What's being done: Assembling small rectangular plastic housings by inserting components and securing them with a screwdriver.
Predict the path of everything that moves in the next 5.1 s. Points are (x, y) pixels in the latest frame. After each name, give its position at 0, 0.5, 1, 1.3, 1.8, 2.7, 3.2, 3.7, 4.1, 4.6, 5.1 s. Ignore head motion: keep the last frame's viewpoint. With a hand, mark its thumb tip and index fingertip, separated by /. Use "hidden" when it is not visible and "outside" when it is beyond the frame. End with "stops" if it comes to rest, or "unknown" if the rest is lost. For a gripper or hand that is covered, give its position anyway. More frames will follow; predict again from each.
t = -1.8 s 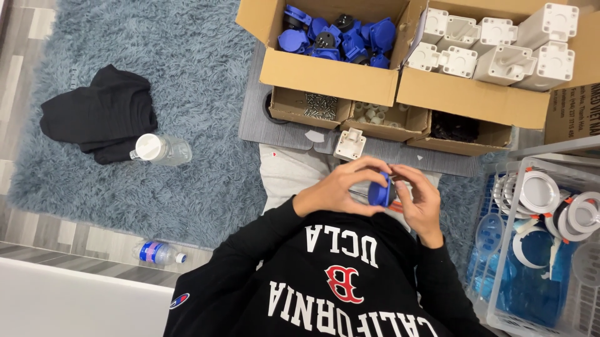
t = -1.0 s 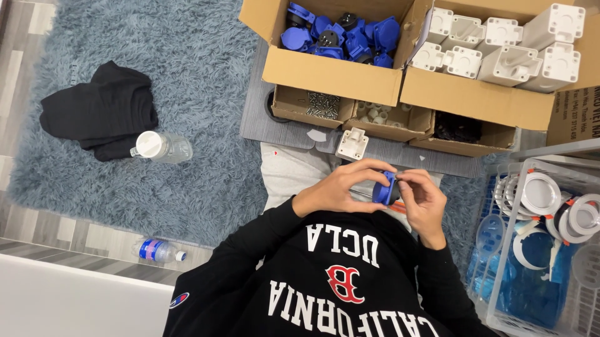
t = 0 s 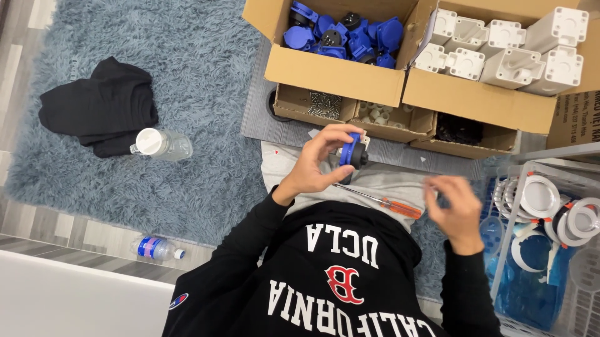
blue and black lidded socket: (353, 153) (354, 160) (359, 165) (357, 162) (355, 165) (339, 146) (325, 139) (334, 129) (335, 126) (340, 127) (341, 127)
orange-handled screwdriver: (386, 202) (386, 202) (386, 202) (386, 202) (386, 202) (374, 196) (401, 202) (402, 167) (395, 157) stops
left hand: (354, 170)/(353, 141) (353, 174)/(352, 148) (357, 178)/(356, 153) (353, 178)/(357, 152) (349, 176)/(355, 152) (322, 138)/(341, 127) (307, 126)/(328, 121) (321, 117)/(338, 111) (330, 120)/(341, 113) (335, 118)/(350, 113) (339, 120)/(352, 116)
right hand: (431, 182)/(431, 178) (451, 213)/(462, 207) (439, 248)/(460, 236) (458, 242)/(455, 241) (497, 146)/(509, 142) (376, 203)/(376, 199) (390, 202)/(388, 200) (411, 174)/(403, 160) (407, 161)/(397, 145) (413, 157)/(402, 144) (410, 160)/(402, 145)

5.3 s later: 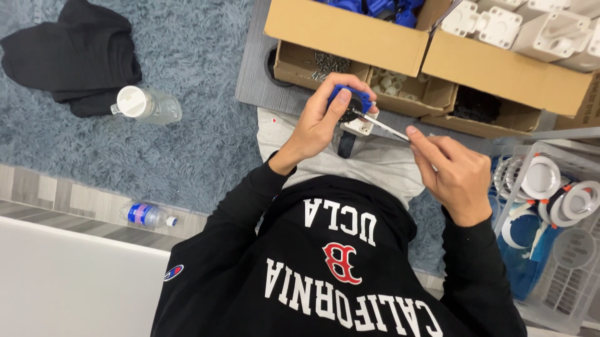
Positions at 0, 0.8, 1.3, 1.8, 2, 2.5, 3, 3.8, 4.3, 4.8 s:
blue and black lidded socket: (350, 103) (347, 107) (347, 103) (346, 103) (351, 106) (351, 93) (353, 97) (344, 87) (349, 90) (350, 96)
orange-handled screwdriver: (408, 139) (394, 150) (397, 143) (399, 144) (395, 146) (396, 139) (396, 137) (390, 130) (397, 133) (386, 146)
left hand: (348, 95)/(364, 89) (345, 95)/(363, 98) (352, 93)/(367, 95) (354, 95)/(367, 96) (357, 95)/(372, 98) (352, 80)/(365, 82) (354, 83)/(366, 85) (338, 72)/(355, 71) (340, 69)/(360, 77) (332, 76)/(361, 80)
right hand: (420, 142)/(413, 126) (398, 155)/(386, 144) (403, 146)/(393, 135) (402, 146)/(401, 141) (398, 145)/(396, 148) (404, 140)/(404, 138) (396, 136)/(397, 134) (390, 128)/(393, 128) (390, 129)/(392, 126) (384, 142)/(376, 144)

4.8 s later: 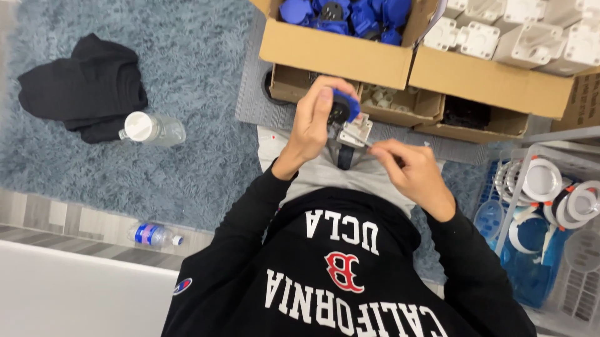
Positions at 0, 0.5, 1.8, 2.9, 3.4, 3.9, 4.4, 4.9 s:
blue and black lidded socket: (342, 107) (344, 104) (341, 114) (363, 151) (364, 152) (362, 157) (361, 162) (360, 151)
orange-handled screwdriver: (380, 153) (385, 144) (352, 182) (365, 184) stops
left hand: (324, 89)/(351, 92) (335, 86)/(352, 88) (358, 130)/(353, 87) (355, 125)/(378, 139) (357, 126)/(380, 147) (351, 141)/(374, 136) (354, 139)/(375, 148) (346, 124)/(377, 138)
right hand: (378, 148)/(370, 151) (385, 142)/(386, 141) (354, 182)/(352, 177) (373, 177)/(374, 131) (410, 144)/(384, 135) (343, 165)/(365, 136) (334, 176)/(359, 135) (377, 164)/(366, 119)

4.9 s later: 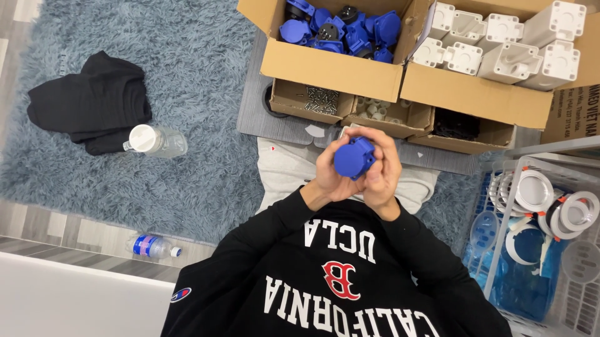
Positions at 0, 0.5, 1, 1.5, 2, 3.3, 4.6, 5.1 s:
blue and black lidded socket: (354, 158) (365, 162) (372, 155) (372, 142) (356, 133) (353, 139) hidden hidden
white rectangular plastic housing: (347, 132) (347, 132) (347, 132) hidden hidden hidden (374, 138) (385, 134)
left hand: (342, 134)/(371, 147) (352, 143)/(373, 132) (353, 140)/(378, 132) (370, 151)/(374, 114) (356, 129)/(358, 111) (359, 135)/(358, 118) (355, 137)/(355, 117) (379, 163)/(375, 113)
right hand: (370, 169)/(359, 128) (394, 158)/(362, 139) (404, 132)/(366, 136) (408, 134)/(389, 114) (360, 148)/(370, 122) (370, 148)/(373, 125) (366, 166)/(374, 160) (383, 171)/(407, 142)

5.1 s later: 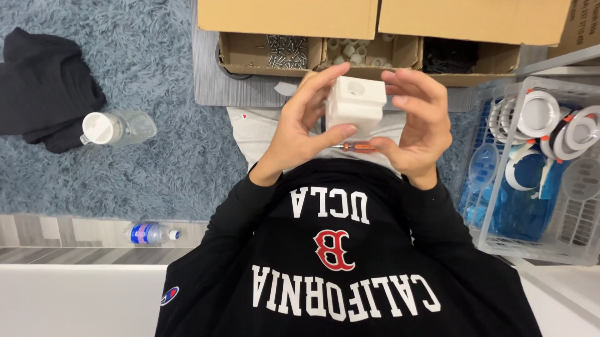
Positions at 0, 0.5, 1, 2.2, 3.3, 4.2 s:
white rectangular plastic housing: (355, 106) (337, 99) (343, 102) (351, 98) stops
left hand: (360, 127)/(348, 62) (339, 124)/(332, 77) (345, 122)/(340, 81) (359, 118)/(353, 82) stops
right hand: (365, 137)/(391, 96) (395, 106)/(407, 89) (396, 110)/(404, 95) (370, 105)/(365, 102) stops

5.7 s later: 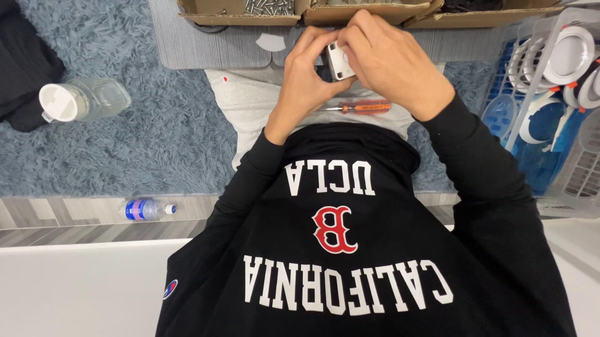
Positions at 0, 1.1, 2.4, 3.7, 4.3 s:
white rectangular plastic housing: (341, 60) (336, 82) (349, 96) (343, 103) (351, 97)
left hand: (351, 79)/(343, 38) (339, 84)/(345, 43) (336, 103)/(347, 57) (344, 123)/(343, 69) (347, 135)/(336, 60)
right hand: (348, 44)/(348, 39) (392, 59)/(387, 59) (344, 124)/(358, 102) (343, 133)/(357, 89) (356, 117)/(377, 59)

